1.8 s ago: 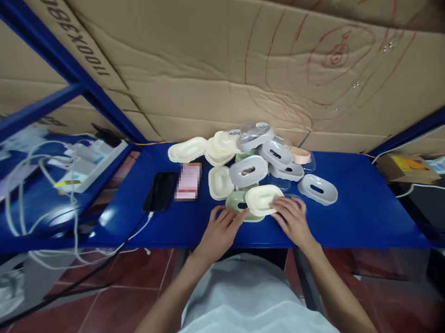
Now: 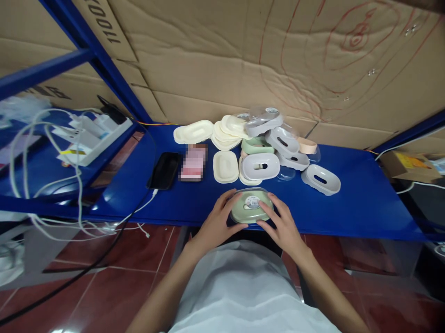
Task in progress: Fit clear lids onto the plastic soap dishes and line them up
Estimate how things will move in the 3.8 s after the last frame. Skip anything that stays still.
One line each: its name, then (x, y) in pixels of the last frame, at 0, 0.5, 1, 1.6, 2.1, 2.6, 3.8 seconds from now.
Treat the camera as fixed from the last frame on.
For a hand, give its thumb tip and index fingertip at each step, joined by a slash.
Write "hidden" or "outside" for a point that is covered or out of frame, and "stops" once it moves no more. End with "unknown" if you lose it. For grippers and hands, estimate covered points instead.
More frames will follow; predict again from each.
green soap dish: (250, 208) (255, 211) (358, 200) stops
clear plastic lid: (252, 203) (256, 208) (360, 198) stops
cream plastic tray: (225, 166) (225, 166) (226, 172) (232, 201) (240, 209) hidden hidden
gray soap dish: (260, 166) (260, 166) (260, 166) (262, 166) (242, 196) (240, 195) (252, 206)
clear plastic lid: (286, 173) (286, 173) (286, 173) (286, 173) (286, 173) (286, 173) (284, 188)
left hand: (246, 223)/(243, 193) (246, 230)/(248, 199) (232, 196)/(232, 183) (218, 217)/(221, 214) (227, 214)/(226, 199) (230, 211)/(234, 198) (239, 219)/(244, 203)
right hand: (260, 222)/(259, 203) (262, 228)/(261, 206) (349, 205)/(377, 200) (272, 182)/(263, 176) (259, 214)/(246, 207) (251, 214)/(244, 205) (282, 196)/(285, 182)

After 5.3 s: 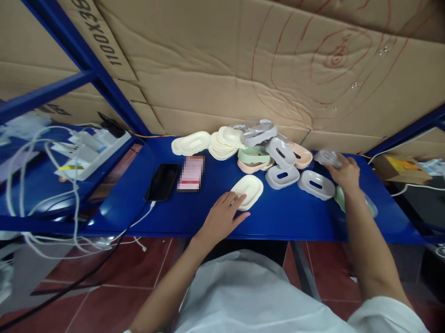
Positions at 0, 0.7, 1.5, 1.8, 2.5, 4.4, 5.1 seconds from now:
cream plastic tray: (247, 192) (254, 205) (251, 218) (250, 217) hidden hidden hidden
gray soap dish: (282, 176) (277, 183) (251, 204) (250, 203) (247, 205) hidden (359, 177)
clear plastic lid: hidden hidden hidden (298, 148) (248, 201) hidden (361, 174)
gray soap dish: (316, 185) (316, 185) (316, 185) (316, 185) (316, 185) (316, 185) (288, 190)
left hand: (248, 213)/(247, 197) (240, 218)/(245, 202) (240, 219)/(242, 205) (240, 219)/(243, 205) (238, 218)/(237, 194) (238, 217)/(242, 203) (239, 219)/(244, 202)
right hand: (324, 162)/(335, 157) (274, 195)/(268, 187) (278, 155)/(283, 136) (286, 143)/(288, 135) (253, 220)/(251, 203) unknown

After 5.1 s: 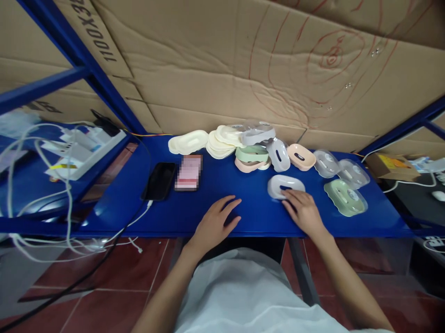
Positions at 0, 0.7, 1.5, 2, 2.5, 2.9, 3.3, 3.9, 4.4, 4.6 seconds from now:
gray soap dish: (286, 188) (245, 199) (231, 191) (231, 190) (242, 195) (244, 201) (245, 200) (247, 204) (246, 205) (249, 205)
cream plastic tray: (265, 166) (264, 172) (263, 177) (261, 184) (249, 209) (244, 214) (245, 214) hidden hidden hidden
clear plastic lid: hidden hidden hidden (296, 181) (296, 181) (296, 181) (296, 181) (271, 197) (247, 202) (251, 202)
green soap dish: (252, 154) (252, 162) (262, 161) (264, 166) stops
left hand: (238, 217)/(242, 200) (235, 215)/(237, 207) (225, 207)/(225, 203) (224, 204)/(223, 200) (229, 208)/(229, 203) (234, 215)/(236, 209) (235, 215)/(235, 211) (237, 220)/(235, 203) (238, 220)/(235, 196) (238, 220)/(237, 198)
right hand: (284, 203)/(280, 192) (261, 169)/(257, 164) (269, 172)/(262, 171) (261, 191)/(260, 188) (264, 217)/(259, 211) (258, 217)/(253, 205) (279, 205)/(273, 192) (276, 210)/(273, 195) (251, 222)/(242, 207) (253, 222)/(247, 204)

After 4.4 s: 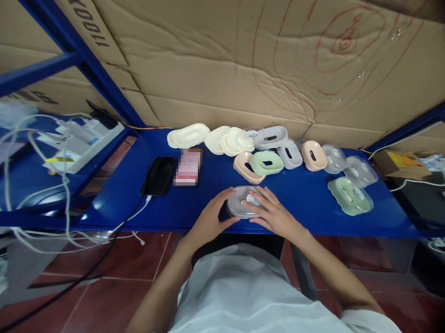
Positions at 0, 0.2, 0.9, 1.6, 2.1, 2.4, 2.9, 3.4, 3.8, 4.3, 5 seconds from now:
gray soap dish: (246, 203) (250, 202) (380, 203) stops
clear plastic lid: (248, 200) (252, 200) (382, 200) stops
peach soap dish: (247, 167) (247, 167) (247, 167) (242, 171) (242, 173) (239, 175) (239, 175) (231, 179) (261, 161) (248, 169) (245, 173)
cream plastic tray: (241, 140) (241, 140) (241, 140) (241, 140) (241, 140) (238, 142) (234, 127) (245, 140) (236, 140) (240, 186) (244, 187)
green soap dish: (266, 163) (266, 163) (266, 163) (264, 161) (273, 163) (286, 166) stops
left hand: (238, 217)/(235, 193) (238, 217)/(237, 195) (235, 212)/(240, 202) (241, 183)/(241, 179) (240, 178)/(243, 173) (234, 157)/(237, 144) (227, 145)/(223, 136) (232, 158)/(229, 149) (218, 156)/(216, 150) (228, 195)/(233, 170) (235, 195)/(241, 178)
right hand: (252, 219)/(243, 204) (254, 219)/(247, 201) (368, 209)/(389, 202) (264, 174)/(263, 168) (267, 174)/(268, 168) (262, 178)/(250, 167) (257, 183)/(248, 171) (243, 201)/(239, 182) (267, 178)/(269, 179) (258, 196)/(256, 188) (260, 194)/(252, 188)

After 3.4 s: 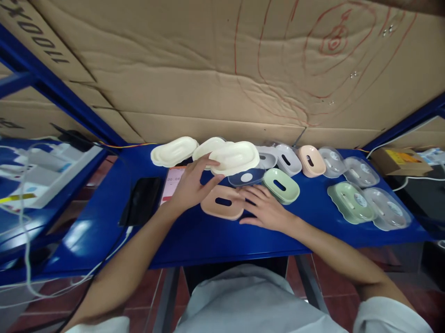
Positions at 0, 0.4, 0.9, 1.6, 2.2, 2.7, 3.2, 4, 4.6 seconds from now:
peach soap dish: (223, 202) (255, 181) (240, 191) (239, 194) (230, 199) (231, 202) (230, 205) (241, 200) (240, 206)
cream plastic tray: (234, 157) (223, 159) (235, 207) (239, 209) (237, 218) (236, 220) hidden hidden hidden
clear plastic lid: (246, 177) (246, 177) (246, 177) (246, 177) (246, 177) (246, 177) (247, 178) (240, 189) (240, 200)
left hand: (222, 176)/(219, 166) (206, 177)/(204, 169) (223, 216)/(226, 185) (230, 215)/(236, 195) (217, 218)/(226, 201) (220, 217)/(229, 201) (219, 223)/(231, 190) (234, 221)/(241, 185) (232, 228)/(237, 197)
right hand: (240, 220)/(234, 200) (264, 195)/(266, 195) (256, 216)/(253, 207) (258, 212)/(248, 206) (261, 204)/(250, 193) (246, 229)/(237, 213) (254, 206)/(246, 196) (257, 202)/(246, 185) (247, 229)/(235, 210)

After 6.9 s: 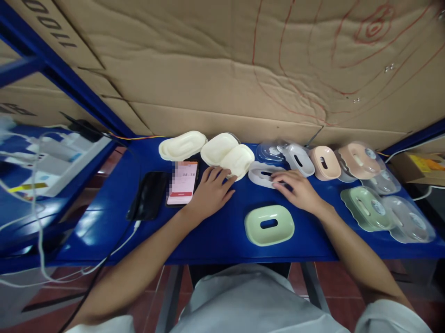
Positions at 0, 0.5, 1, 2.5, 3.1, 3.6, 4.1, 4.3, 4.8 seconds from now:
cream plastic tray: (237, 162) (240, 177) (247, 183) (246, 197) (245, 198) hidden hidden hidden hidden
gray soap dish: (267, 175) (278, 186) (274, 173) (247, 185) stops
clear plastic lid: (270, 152) (270, 152) (270, 152) (257, 160) (254, 163) (248, 179) (246, 183) stops
clear plastic lid: hidden hidden hidden (257, 162) (253, 166) (247, 163) stops
left hand: (231, 188)/(236, 178) (234, 194)/(229, 190) (240, 199)/(242, 176) (241, 198)/(240, 173) (241, 200)/(235, 164) (241, 202)/(233, 163) (240, 202)/(236, 166) (238, 203)/(240, 169) (237, 200)/(240, 170)
right hand: (275, 182)/(272, 181) (280, 192)/(274, 182) (276, 189)/(267, 178) (269, 172)/(263, 163) (269, 176)/(265, 160) (267, 192)/(261, 176) (263, 197)/(256, 184) (262, 199)/(252, 182) (261, 200)/(250, 185)

